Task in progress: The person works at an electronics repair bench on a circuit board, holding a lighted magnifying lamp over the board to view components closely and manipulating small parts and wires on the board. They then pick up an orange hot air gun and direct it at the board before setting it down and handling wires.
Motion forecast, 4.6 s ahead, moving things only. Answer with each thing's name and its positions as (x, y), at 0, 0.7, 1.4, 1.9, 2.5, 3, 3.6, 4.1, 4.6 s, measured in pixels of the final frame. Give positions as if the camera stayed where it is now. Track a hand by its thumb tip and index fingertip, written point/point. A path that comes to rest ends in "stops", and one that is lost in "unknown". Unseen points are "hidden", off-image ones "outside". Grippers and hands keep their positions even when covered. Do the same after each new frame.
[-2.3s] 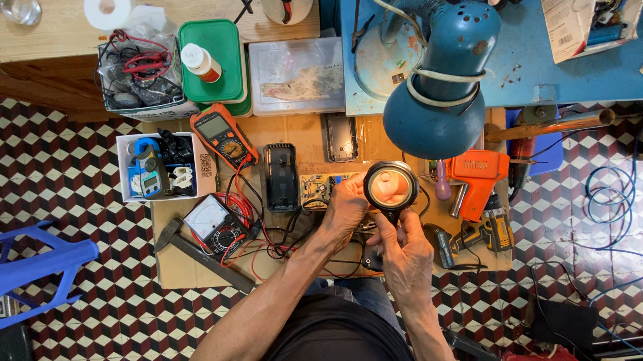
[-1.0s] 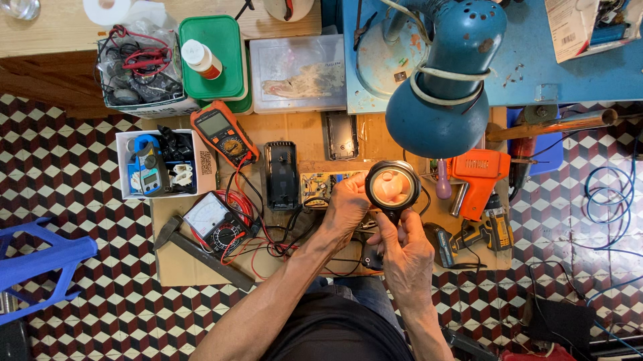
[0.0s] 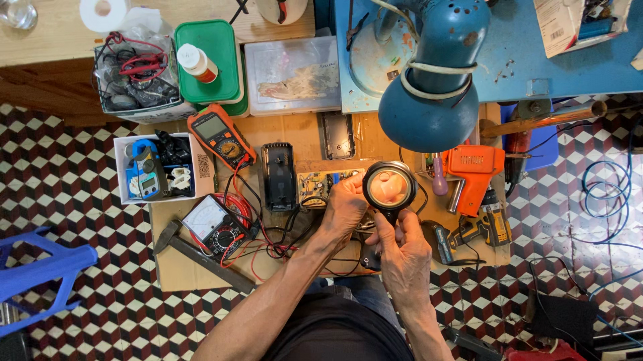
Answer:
black round magnifying glass: (389, 187) (467, 233) (494, 214) (547, 182) (501, 102) hidden hidden hidden hidden
tiny electronic component: hidden hidden hidden hidden hidden hidden hidden (364, 205) (393, 227)
left hand: (382, 192)/(387, 181) (416, 209)/(417, 197) (483, 84)/(476, 79) (482, 123)/(479, 118) (345, 141)/(345, 136) (364, 89)/(360, 80) (363, 87)/(359, 86) (353, 217)/(360, 207) (384, 232)/(387, 218)
right hand: (379, 219)/(379, 220) (447, 264)/(448, 258) (482, 237)/(484, 220) (527, 209)/(516, 201) (467, 120)/(465, 116) (434, 125)/(439, 116) (413, 129)/(416, 125) (415, 240)/(415, 235) (410, 227)/(395, 223)

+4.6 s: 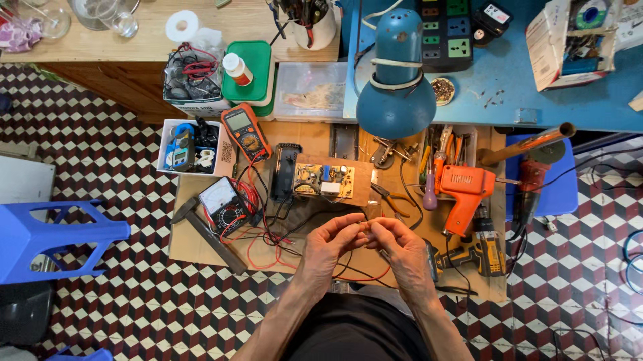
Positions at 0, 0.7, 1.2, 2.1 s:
tiny electronic component: (366, 226) (366, 240) (332, 274) hidden
left hand: (354, 226)/(362, 217) (357, 241)/(363, 235) (323, 268)/(329, 266) (324, 247)/(327, 243)
right hand: (380, 228)/(370, 225) (374, 246)/(367, 241) (341, 282)/(340, 278) (387, 219)/(390, 203)

